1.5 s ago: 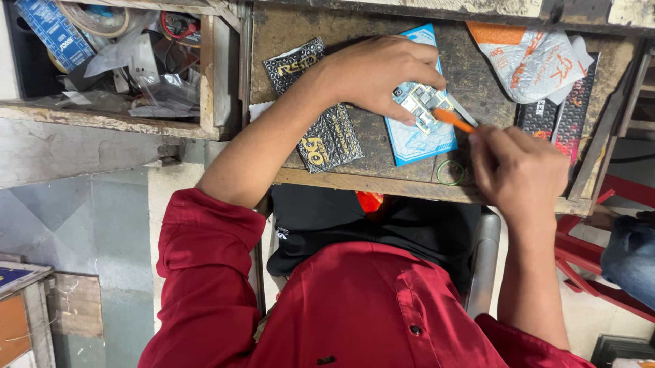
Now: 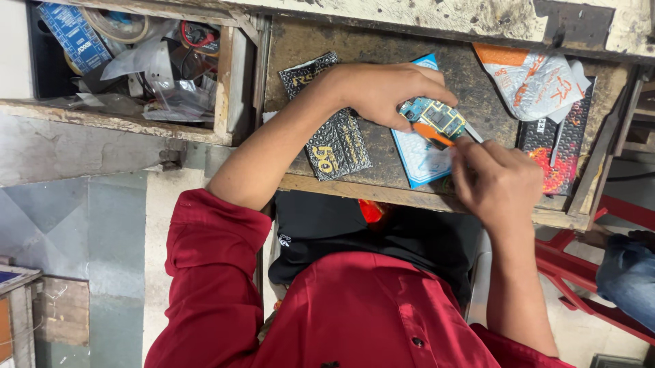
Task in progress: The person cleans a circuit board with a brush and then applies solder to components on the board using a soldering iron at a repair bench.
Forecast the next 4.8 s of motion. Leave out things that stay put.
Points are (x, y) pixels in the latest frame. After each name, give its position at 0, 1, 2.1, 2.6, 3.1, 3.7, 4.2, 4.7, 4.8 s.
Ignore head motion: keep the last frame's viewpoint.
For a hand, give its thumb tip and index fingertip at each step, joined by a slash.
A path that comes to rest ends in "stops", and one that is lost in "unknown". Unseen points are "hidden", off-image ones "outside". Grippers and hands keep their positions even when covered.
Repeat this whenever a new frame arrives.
orange toothbrush: (442, 140) (439, 125) (445, 122) (445, 131) (448, 131) (459, 132) (458, 147) (466, 135) (457, 138)
left hand: (406, 132)/(457, 101) (405, 136)/(459, 104) (404, 131)/(476, 70) (403, 136)/(470, 76) (400, 135)/(459, 96) (404, 139)/(447, 109) stops
right hand: (456, 148)/(463, 146) (453, 135)/(459, 135) (458, 135)/(463, 137) (458, 142)/(463, 140) (465, 140)/(472, 143) (469, 141)/(475, 143) (470, 157)/(475, 152) (481, 143)/(484, 142) (469, 148)/(474, 148)

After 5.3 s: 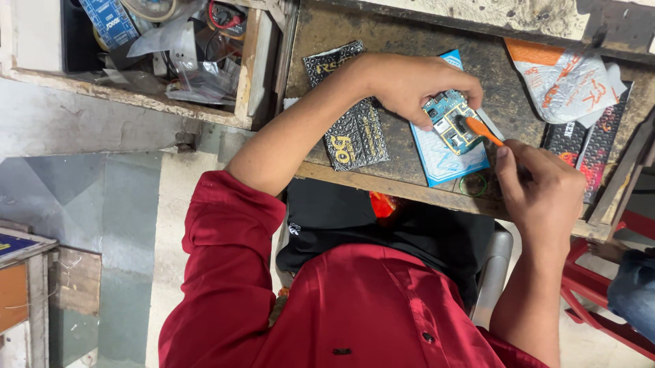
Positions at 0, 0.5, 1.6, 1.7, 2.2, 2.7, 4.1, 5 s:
blue circuit board: (453, 121) (453, 119) (453, 118) (452, 118) (450, 117) (449, 119) (447, 116) (440, 117)
orange toothbrush: (489, 136) (487, 136) (526, 112) stops
blue and yellow-green toothbrush: hidden hidden outside outside outside hidden (512, 167) (510, 153)
right hand: (506, 149)/(507, 149) (501, 151)/(506, 151) (606, 122)/(596, 109) outside outside outside (549, 174)/(550, 185) (534, 163)/(542, 170)

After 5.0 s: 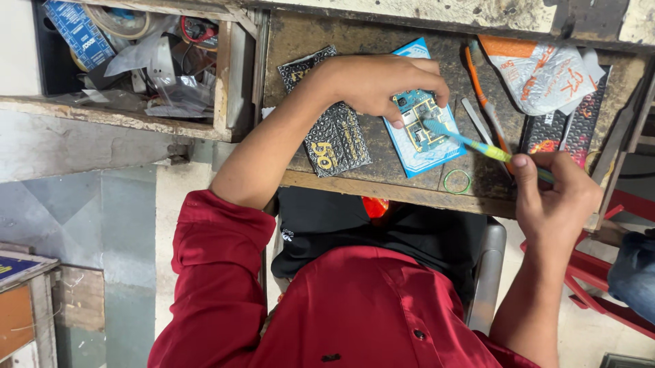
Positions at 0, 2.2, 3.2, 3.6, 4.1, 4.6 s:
blue circuit board: (421, 119) (421, 113) (423, 108) (432, 107) (424, 106) (424, 110)
blue and yellow-green toothbrush: (491, 151) outside stops
green soldering iron: hidden hidden hidden hidden outside (553, 175)
left hand: (396, 129)/(442, 105) (396, 124)/(442, 95) (396, 122)/(445, 92) (405, 116)/(455, 87) (396, 118)/(443, 89) (397, 122)/(442, 92)
right hand: (518, 159)/(527, 165) outside outside outside outside (565, 192)/(595, 188)

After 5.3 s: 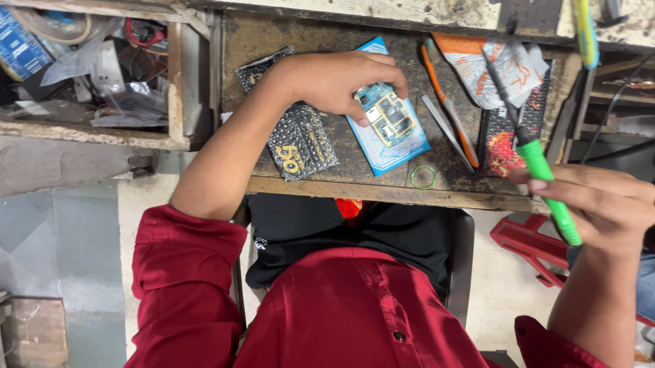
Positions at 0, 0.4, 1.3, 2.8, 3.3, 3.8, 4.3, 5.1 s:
blue circuit board: (386, 113) (390, 114) (380, 106) (407, 113) (407, 113) (407, 113) (396, 110) (380, 112)
green soldering iron: (533, 154) (521, 148) (483, 159) (478, 151) (512, 165) (531, 169) (500, 132) (483, 158)
left hand: (362, 126)/(402, 95) (363, 125)/(402, 94) (363, 123)/(400, 88) (418, 153)/(444, 110) (481, 158)/(485, 144) (501, 161)/(500, 149) (374, 138)/(409, 71) (364, 123)/(396, 83)
right hand: (533, 195)/(537, 177) (542, 197)/(531, 174) (515, 178)/(526, 172) (512, 169)/(525, 163) (527, 184)/(554, 173) (518, 168)/(533, 160) (512, 140)/(524, 147) (491, 158)/(504, 159)

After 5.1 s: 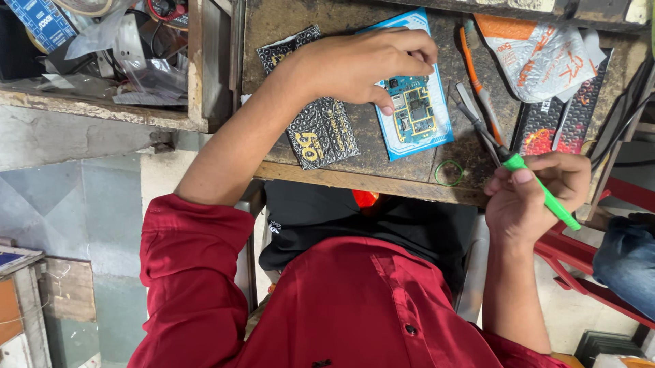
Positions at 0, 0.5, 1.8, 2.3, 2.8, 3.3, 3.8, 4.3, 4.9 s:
green soldering iron: (516, 165) (501, 171) (483, 172) (484, 172) (483, 171) (481, 171) (484, 172) (489, 178) (511, 180)
left hand: (389, 113)/(430, 72) (385, 117)/(419, 77) (382, 128)/(417, 80) stops
right hand: (525, 166)/(539, 168) (500, 174)/(528, 182) (487, 173)/(504, 184) (488, 173)/(502, 183) (486, 172)/(503, 184) (486, 172)/(503, 183) (487, 174)/(505, 184) (496, 182)/(514, 192) (519, 184)/(537, 196)

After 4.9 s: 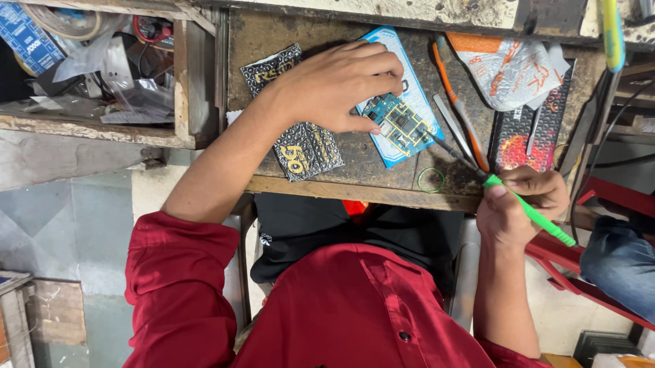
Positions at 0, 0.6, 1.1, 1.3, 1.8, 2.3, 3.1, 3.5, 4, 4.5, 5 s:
green soldering iron: (494, 183) (496, 175) (492, 174) (493, 176) (490, 177) (490, 174) (494, 173) (501, 175) (496, 171) stops
left hand: (369, 137)/(395, 92) (370, 139)/(394, 89) (370, 139)/(394, 89) (371, 139)/(394, 92) (372, 138)/(396, 89) (371, 138)/(394, 90) (373, 136)/(394, 86) (372, 134)/(393, 87) (376, 127)/(393, 81) stops
right hand: (502, 186)/(520, 197) (506, 175)/(524, 184) (500, 175)/(517, 186) (499, 179)/(517, 189) (497, 177)/(516, 189) (497, 176)/(514, 186) (502, 177)/(521, 185) (513, 176)/(531, 186) (507, 172)/(523, 184) stops

